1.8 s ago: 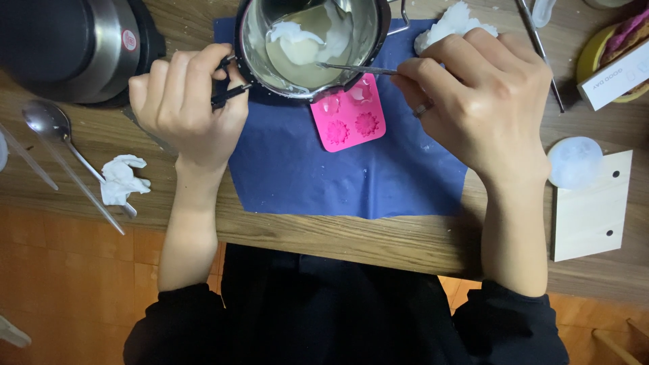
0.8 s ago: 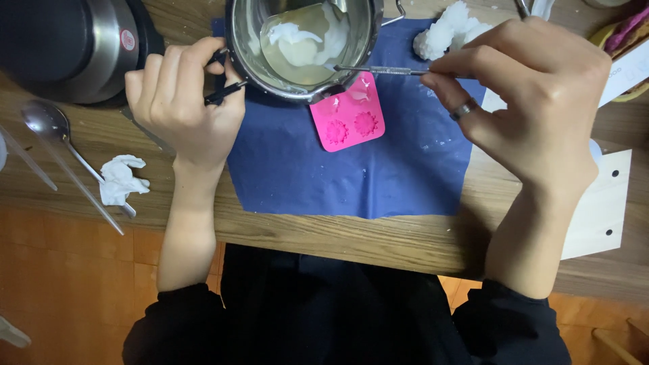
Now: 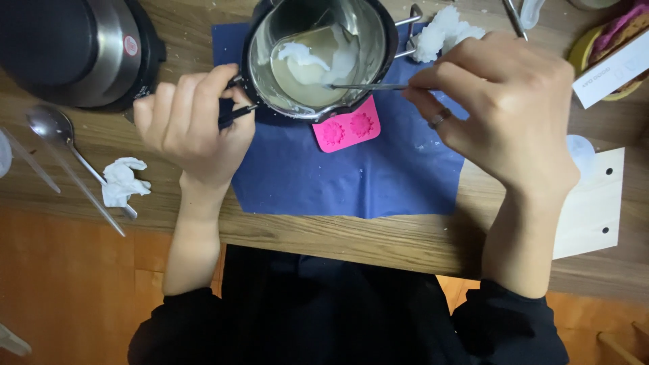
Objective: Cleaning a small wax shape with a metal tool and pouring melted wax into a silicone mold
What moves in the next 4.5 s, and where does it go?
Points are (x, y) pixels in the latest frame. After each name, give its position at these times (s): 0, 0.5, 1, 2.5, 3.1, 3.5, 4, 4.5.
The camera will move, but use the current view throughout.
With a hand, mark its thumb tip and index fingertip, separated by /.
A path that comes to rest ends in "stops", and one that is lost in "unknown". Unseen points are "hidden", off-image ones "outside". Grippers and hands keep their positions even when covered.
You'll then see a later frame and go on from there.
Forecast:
steel melting pot with black handle: (318, 56) (324, 58) (323, 61) (328, 69) stops
left hand: (213, 88)/(233, 75) (220, 87)/(239, 79) (222, 87)/(236, 79) (229, 94)/(240, 84) (231, 94)/(241, 86) (223, 90)/(237, 85) stops
right hand: (404, 70)/(427, 87) (400, 69)/(414, 89) (398, 67)/(415, 92) (400, 69)/(428, 100) (400, 70)/(430, 100) (401, 67)/(440, 104) (405, 66)/(441, 104) (399, 69)/(436, 101)

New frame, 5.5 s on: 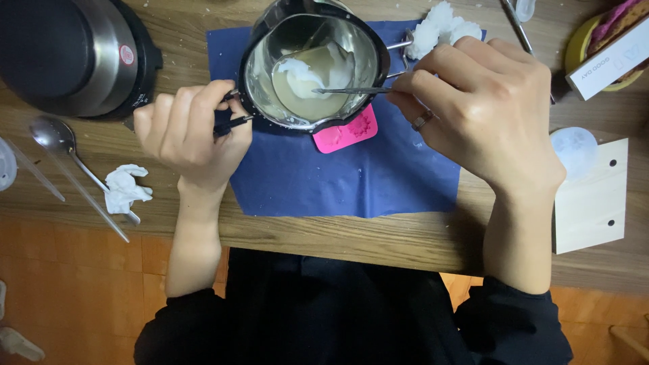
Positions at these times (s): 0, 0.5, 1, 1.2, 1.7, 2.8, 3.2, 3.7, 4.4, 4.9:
steel melting pot with black handle: (313, 67) (325, 64) (343, 67) (346, 66) (351, 67) stops
thin metal sculpting tool: (376, 90) (383, 87) (399, 85) stops
left hand: (212, 95)/(228, 90) (221, 96)/(241, 88) (241, 95)/(259, 87) (240, 96)/(262, 86) (244, 97)/(266, 85) stops
right hand: (395, 63)/(427, 99) (408, 61)/(427, 95) (420, 60)/(443, 87) (420, 60)/(439, 87) (429, 63)/(434, 88) (427, 62)/(431, 84) (425, 59)/(433, 83) (419, 59)/(438, 81) (439, 58)/(434, 87) (437, 57)/(432, 86)

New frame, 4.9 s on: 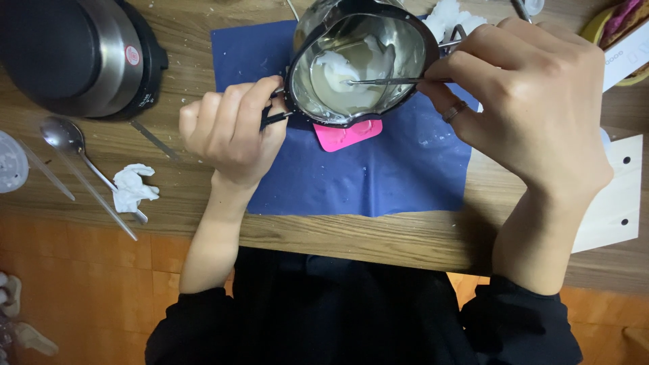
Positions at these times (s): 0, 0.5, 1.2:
left hand: (250, 92)/(275, 83) (253, 92)/(278, 80) (254, 76)/(270, 70)
right hand: (445, 53)/(439, 83) (447, 53)/(443, 83) (430, 60)/(454, 74)

